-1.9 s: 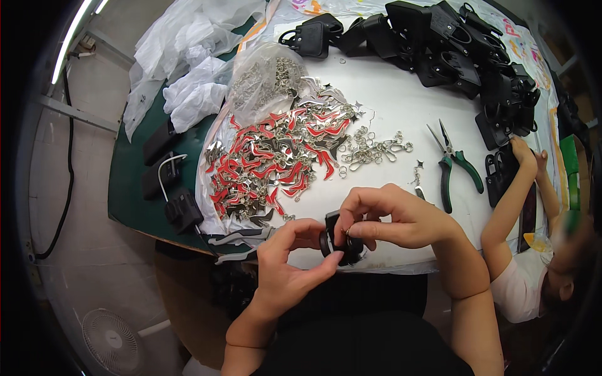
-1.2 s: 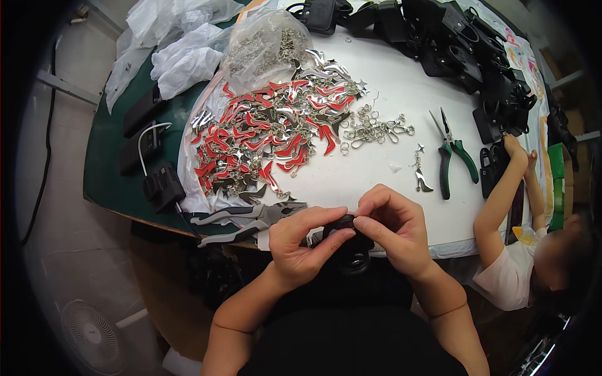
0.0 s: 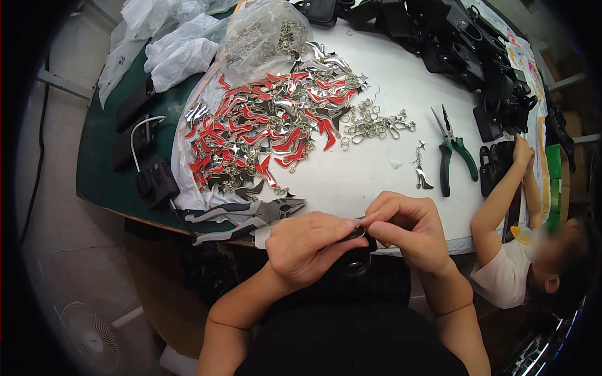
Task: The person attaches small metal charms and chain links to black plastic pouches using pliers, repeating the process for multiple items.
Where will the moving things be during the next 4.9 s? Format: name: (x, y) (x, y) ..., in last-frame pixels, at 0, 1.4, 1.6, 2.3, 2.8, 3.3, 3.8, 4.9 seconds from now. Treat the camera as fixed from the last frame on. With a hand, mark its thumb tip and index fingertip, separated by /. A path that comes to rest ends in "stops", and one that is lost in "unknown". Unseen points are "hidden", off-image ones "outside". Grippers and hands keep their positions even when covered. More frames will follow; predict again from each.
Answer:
black mini handbag pouch: (355, 248) (362, 227) (355, 229) (350, 230) (354, 236) (356, 237) (357, 236) (328, 222)
grey-handled combination pliers: (263, 212) (262, 213) (265, 228) (260, 219) (317, 270) (320, 269) (318, 270) (279, 248)
green-handled needle-nose pliers: (450, 141) (450, 141) (450, 141) (450, 141) (450, 141) (450, 141) (450, 141) (415, 242)
left hand: (360, 242)/(357, 224) (245, 235)/(230, 225) (222, 229)/(213, 234) (252, 241)/(231, 232) (280, 286)/(266, 265) (282, 286)/(267, 260) (280, 287)/(264, 260) (242, 253)/(247, 224)
right hand: (368, 236)/(367, 226) (389, 262)/(395, 251) (382, 262)/(388, 252) (375, 264)/(382, 254) (377, 276)/(386, 266) (377, 278)/(388, 267) (376, 280)/(386, 267) (414, 265)/(431, 212)

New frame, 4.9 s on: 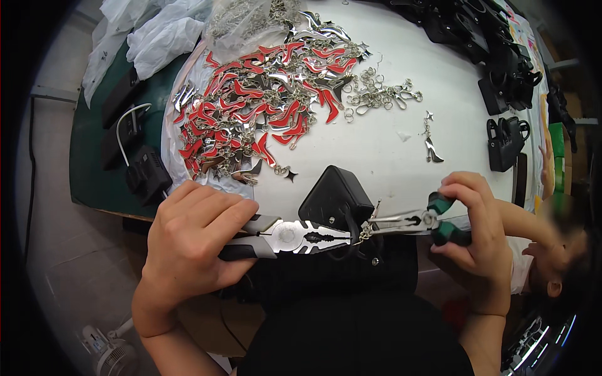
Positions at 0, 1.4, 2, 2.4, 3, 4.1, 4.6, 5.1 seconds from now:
black mini handbag pouch: (337, 202) (332, 199) (385, 198) (359, 237) (170, 289) hidden hidden hidden
grey-handled combination pliers: (285, 236) (286, 234) (309, 199) stops
green-handled needle-nose pliers: (431, 220) (423, 236) (453, 228) (458, 168) (454, 111) stops
red high-heel charm with chain: (369, 224) (370, 218) (419, 202) (384, 221) (181, 285) hidden hidden hidden
silver swivel clasp: hidden hidden hidden hidden hidden hidden (398, 92) (414, 147)
left hand: (244, 244)/(246, 211) (244, 252)/(242, 204) (307, 229)/(288, 190) (366, 278)/(369, 188) (176, 311)/(174, 276) (401, 93)/(395, 77) (399, 101)/(394, 95) (413, 152)/(415, 145)
right hand: (429, 245)/(447, 187) (417, 270)/(433, 215) (442, 254)/(466, 203) (446, 199)/(456, 162) (430, 123)/(433, 122) (386, 171)/(388, 164) (413, 165)/(409, 153) (418, 167)/(420, 156)

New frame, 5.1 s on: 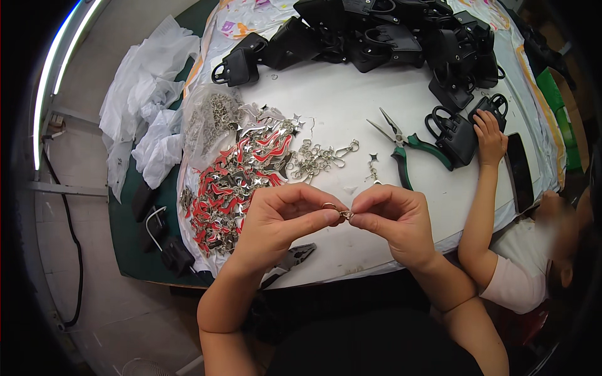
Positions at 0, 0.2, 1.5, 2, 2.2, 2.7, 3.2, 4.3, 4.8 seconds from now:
black mini handbag pouch: (455, 138) (455, 138) (318, 246) (305, 256) (301, 256) (298, 249) (318, 236) (325, 274) (310, 264)
grey-handled combination pliers: (286, 260) (286, 260) (286, 260) (286, 260) (286, 260) (286, 260) (289, 257) (289, 294) (276, 281)
silver swivel clasp: (334, 210) (340, 221) (354, 242) hidden hidden hidden hidden hidden hidden
small silver jump ring: (348, 215) (355, 223) (352, 235) (317, 285) (311, 284) (326, 253) (344, 258) (336, 291) (322, 277)
left hand: (331, 216)/(336, 207) (334, 220)/(337, 207) (336, 288)/(263, 189) (326, 284)/(277, 216) (323, 280)/(272, 219) (309, 273)/(270, 260) (282, 277)/(264, 264) (271, 313)/(250, 305) (263, 300)/(239, 291)
right hand: (351, 222)/(350, 211) (359, 233)/(363, 221) (364, 234)/(359, 237) (322, 292)/(322, 287) (317, 289)/(314, 282) (325, 255)/(328, 251) (339, 254)/(340, 255) (336, 288)/(338, 290) (323, 275)/(324, 272)

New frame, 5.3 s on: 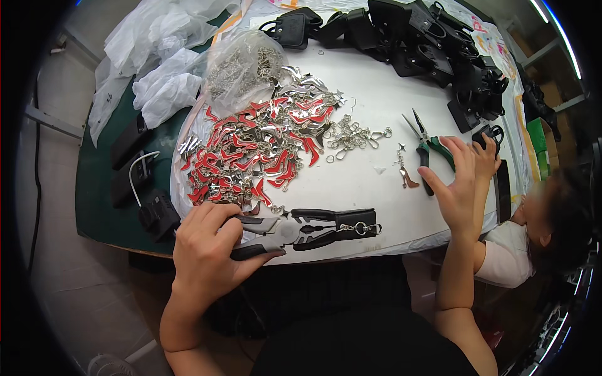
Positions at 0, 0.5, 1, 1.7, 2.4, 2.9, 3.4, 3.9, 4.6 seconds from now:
black mini handbag pouch: (346, 226) (344, 224) (341, 222) (331, 216) (337, 228) (336, 234) (333, 237) (334, 225) (345, 227)
grey-handled combination pliers: (284, 230) (286, 227) (280, 225) (268, 226) (277, 238) (278, 249) (275, 250) (280, 250) (289, 241)
green-handled needle-nose pliers: (426, 142) (439, 162) (409, 204) (422, 203) (424, 257) (404, 245) (404, 249) (402, 246) (408, 241)
silver swivel clasp: (367, 228) (365, 231) (360, 229) (353, 222) (361, 236) (360, 252) (362, 246) (365, 239) (369, 235)
small silver jump ring: (340, 228) (343, 230) (337, 228) (329, 224) (339, 237) (340, 248) (338, 252) (343, 245) (347, 239)
left hand: (268, 254)/(234, 238) (278, 253)/(251, 207) (273, 251)/(244, 207) (265, 255)/(232, 208) (272, 261)/(238, 217) (273, 277)/(237, 228) (272, 280)/(234, 229) (265, 269)/(228, 222) (273, 261)/(245, 213)
right hand: (422, 170)/(445, 141) (442, 182)/(433, 166) (408, 232)/(415, 204) (447, 214)/(411, 226) (411, 288)/(407, 242) (392, 274)/(412, 212) (388, 275)/(410, 214) (386, 277)/(406, 229) (391, 264)/(415, 221)

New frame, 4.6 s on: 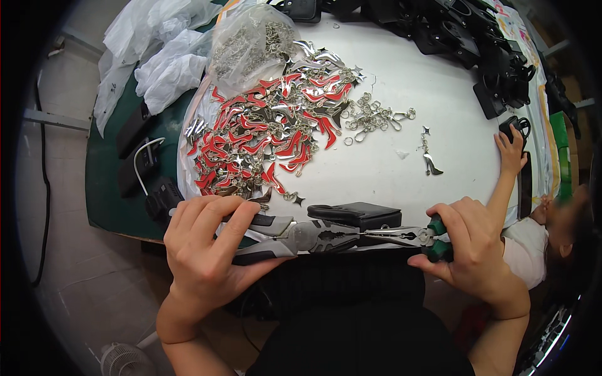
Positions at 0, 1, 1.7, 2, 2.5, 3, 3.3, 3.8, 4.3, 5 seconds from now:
black mini handbag pouch: (360, 221) (377, 208) (357, 204) stops
grey-handled combination pliers: (298, 236) (294, 229) (323, 228) stops
green-handled needle-nose pliers: (427, 238) (466, 150) stops
red high-heel charm with chain: (328, 131) (328, 131) (328, 131) (328, 131) (331, 127) (318, 135) (318, 131) (333, 138) (337, 154) (342, 161)
silver swivel clasp: (386, 230) (395, 215) (390, 196) stops
small silver jump ring: (362, 234) (376, 212) hidden hidden hidden hidden hidden hidden hidden hidden
small silver jump ring: (348, 141) (348, 141) (348, 142) (373, 128) (370, 130) (363, 135) (361, 136) (354, 149) (351, 154) (367, 131)
left hand: (282, 255)/(250, 206) (273, 254)/(256, 237) (308, 235)/(293, 217) (337, 141)/(321, 124) (324, 140)/(314, 126) (317, 149)/(308, 132) (317, 144)/(311, 125) (327, 136)/(333, 128) (336, 154)/(340, 147) (345, 160)/(358, 154)
right hand: (407, 261)/(436, 215) (375, 229)/(378, 193) (351, 150)/(354, 138) (376, 130)/(374, 125) (375, 135)/(373, 126) (371, 137)/(369, 128) (368, 139)/(367, 132) (361, 155)/(359, 146) (355, 156)/(352, 152) (372, 142)/(370, 141)

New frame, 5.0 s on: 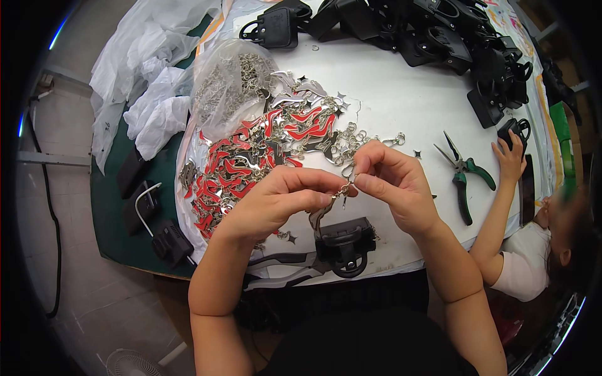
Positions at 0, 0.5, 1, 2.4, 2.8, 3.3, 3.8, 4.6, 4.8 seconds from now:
black mini handbag pouch: (345, 243) (345, 243) (345, 243) (344, 257) (347, 260) (356, 266) (351, 268) (346, 254) (344, 244)
red high-heel charm with chain: (324, 210) (318, 205) hidden hidden hidden hidden hidden (390, 279) hidden
small silver jump ring: (349, 172) (346, 174) (356, 203) (356, 237) (356, 234) (360, 236) (360, 244) (360, 260) (362, 262)
left hand: (330, 202)/(345, 191) (325, 195)/(328, 207) (316, 269)/(314, 248) (351, 247)/(340, 221) (347, 244)/(340, 227) (357, 255)/(352, 242) (349, 250)/(340, 236) (352, 266)/(344, 256) (344, 261)/(351, 259)
right hand: (356, 181)/(355, 179) (356, 175)/(354, 171) (363, 200)/(358, 198) (360, 239)/(358, 230) (358, 241)/(358, 232) (357, 245)/(363, 233) (355, 252)/(354, 236) (371, 276)/(360, 262) (367, 266)/(367, 257)

